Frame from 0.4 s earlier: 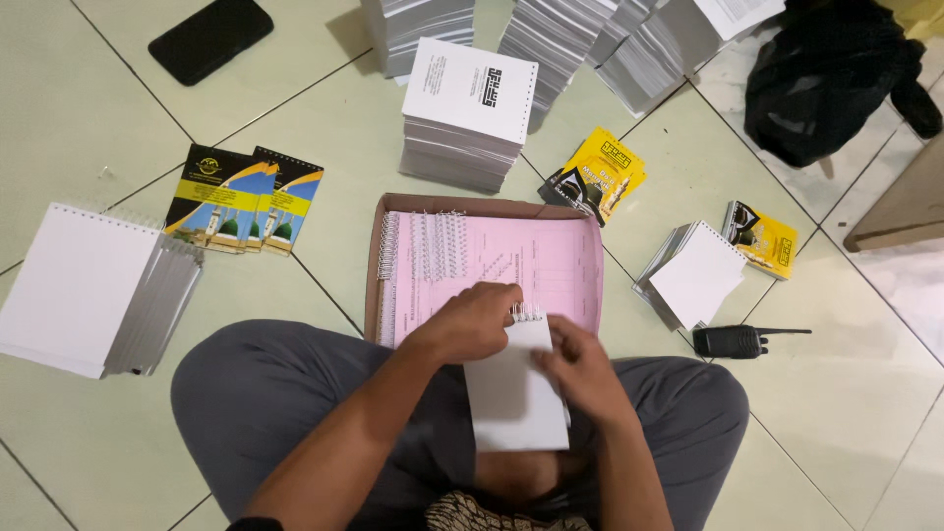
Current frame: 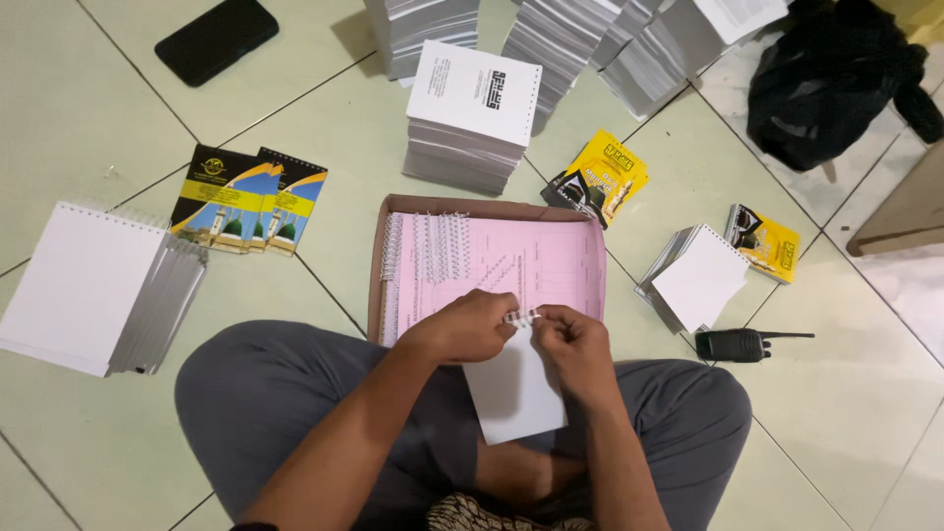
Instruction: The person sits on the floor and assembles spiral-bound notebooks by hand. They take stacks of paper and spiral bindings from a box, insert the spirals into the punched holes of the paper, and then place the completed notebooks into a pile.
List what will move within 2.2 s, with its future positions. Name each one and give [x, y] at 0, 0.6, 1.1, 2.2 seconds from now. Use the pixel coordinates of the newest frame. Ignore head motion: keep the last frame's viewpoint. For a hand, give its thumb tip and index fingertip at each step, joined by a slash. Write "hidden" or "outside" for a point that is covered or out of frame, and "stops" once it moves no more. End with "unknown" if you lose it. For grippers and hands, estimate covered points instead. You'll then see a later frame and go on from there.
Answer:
white wire spiral binding: [522, 317] [512, 306] [515, 307] [507, 304]
left hand: [506, 327]/[508, 328] [525, 313]/[515, 313] [533, 317]/[530, 309] [515, 315]/[518, 311]
right hand: [541, 326]/[536, 318] [522, 342]/[518, 331] [526, 346]/[522, 345] [518, 344]/[514, 339]

